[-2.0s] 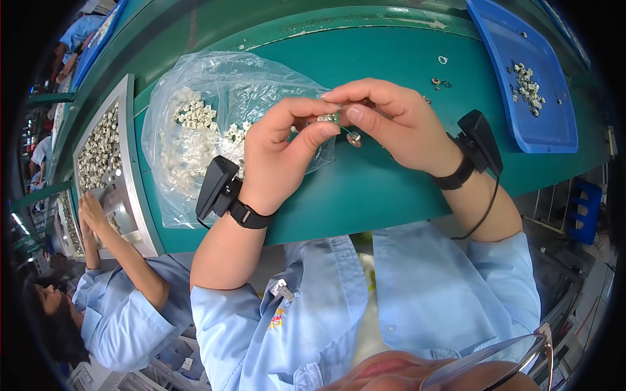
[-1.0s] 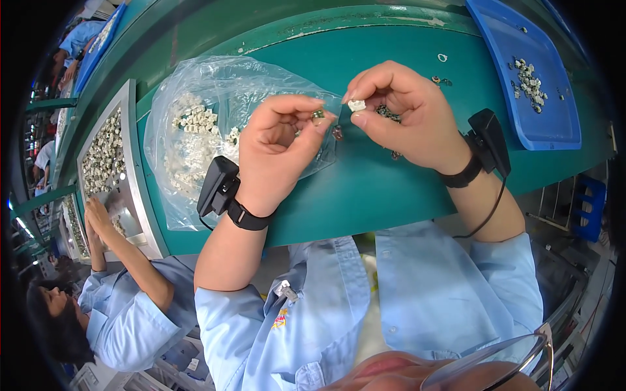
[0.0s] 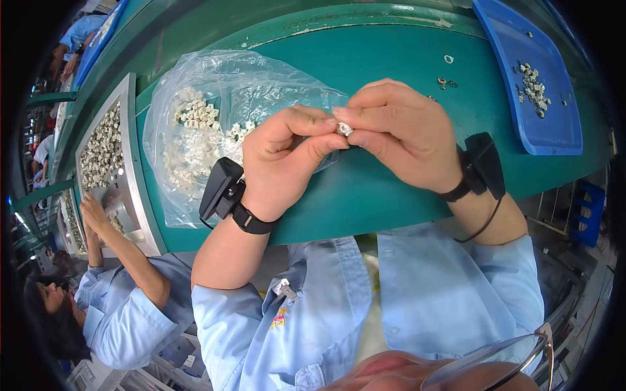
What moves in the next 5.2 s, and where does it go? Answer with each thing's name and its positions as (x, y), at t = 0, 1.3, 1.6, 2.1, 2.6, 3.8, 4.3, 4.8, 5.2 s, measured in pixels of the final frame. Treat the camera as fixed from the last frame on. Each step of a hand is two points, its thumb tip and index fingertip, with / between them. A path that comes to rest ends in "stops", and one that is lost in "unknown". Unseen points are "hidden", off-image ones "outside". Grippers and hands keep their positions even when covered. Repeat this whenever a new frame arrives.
small green circuit board with wired metal disc: (338, 129) hidden (338, 141) (337, 142) (342, 149) (332, 159) (333, 160) (332, 168) (333, 166)
small white plastic housing: (345, 129) hidden (344, 133) (342, 138) (344, 142) (344, 154) (345, 155) (343, 147) (341, 141)
left hand: (337, 144)/(330, 128) (331, 127)/(328, 120) (330, 126)/(341, 127) (331, 130)/(349, 125) (330, 136)/(347, 124) (332, 147)/(351, 144) (334, 148)/(350, 145) (338, 150)/(351, 144) (336, 150)/(350, 138)
right hand: (353, 143)/(341, 118) (350, 136)/(339, 121) (346, 139)/(343, 122) (344, 149)/(342, 126) (347, 145)/(343, 133) (345, 171)/(348, 150) (346, 176)/(350, 152) (342, 172)/(347, 157) (344, 166)/(351, 156)

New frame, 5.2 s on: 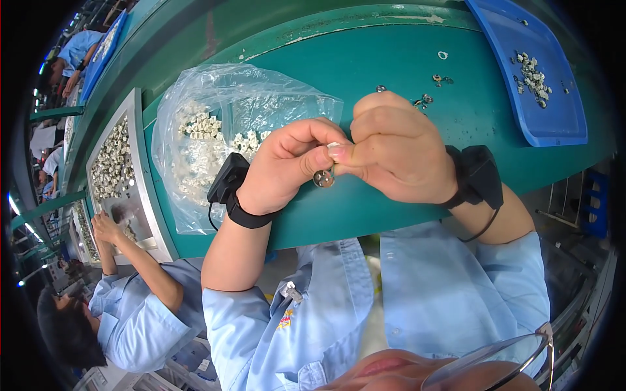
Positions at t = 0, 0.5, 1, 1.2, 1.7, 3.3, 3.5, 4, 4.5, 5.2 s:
small white plastic housing: (335, 147) (489, 10) hidden hidden hidden hidden hidden hidden hidden hidden
small white plastic housing: hidden hidden (294, 137) (300, 135) (320, 124) hidden hidden (343, 112) (346, 111) (354, 111)
small green circuit board with wired metal disc: hidden hidden hidden hidden hidden (327, 137) (331, 140) (308, 119) (329, 126) (335, 126)
left hand: (330, 155)/(345, 143) (306, 118)/(301, 105) (301, 144)/(292, 126) (306, 144)/(299, 128) (327, 133)/(326, 113) (323, 135)/(333, 117) (324, 141)/(332, 128) (311, 128)/(312, 105) (322, 136)/(326, 108) (329, 135)/(331, 112)
right hand: (339, 170)/(343, 161) (519, 36)/(506, 25) (485, 18)/(463, 13) (392, 56)/(382, 52) (379, 113)/(379, 107) (360, 138)/(354, 133) (348, 136)/(338, 124) (350, 130)/(340, 109) (357, 124)/(338, 102) (357, 126)/(358, 108)

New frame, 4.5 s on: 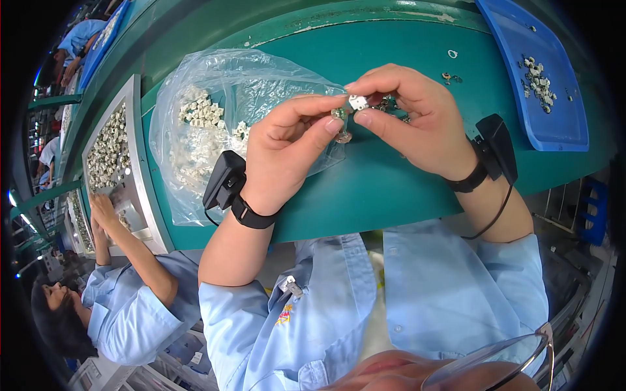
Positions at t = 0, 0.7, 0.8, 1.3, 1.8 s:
small white plastic housing: (358, 102) (367, 102) (365, 108) (354, 112) (350, 118)
left hand: (331, 126)/(337, 97) (338, 125)/(342, 101) (340, 128)/(344, 105) (341, 132)/(340, 108) (341, 134)/(345, 114)
right hand: (368, 116)/(350, 91) (369, 118)/(371, 99) (368, 122)/(372, 106) (361, 124)/(361, 106) (363, 130)/(361, 118)

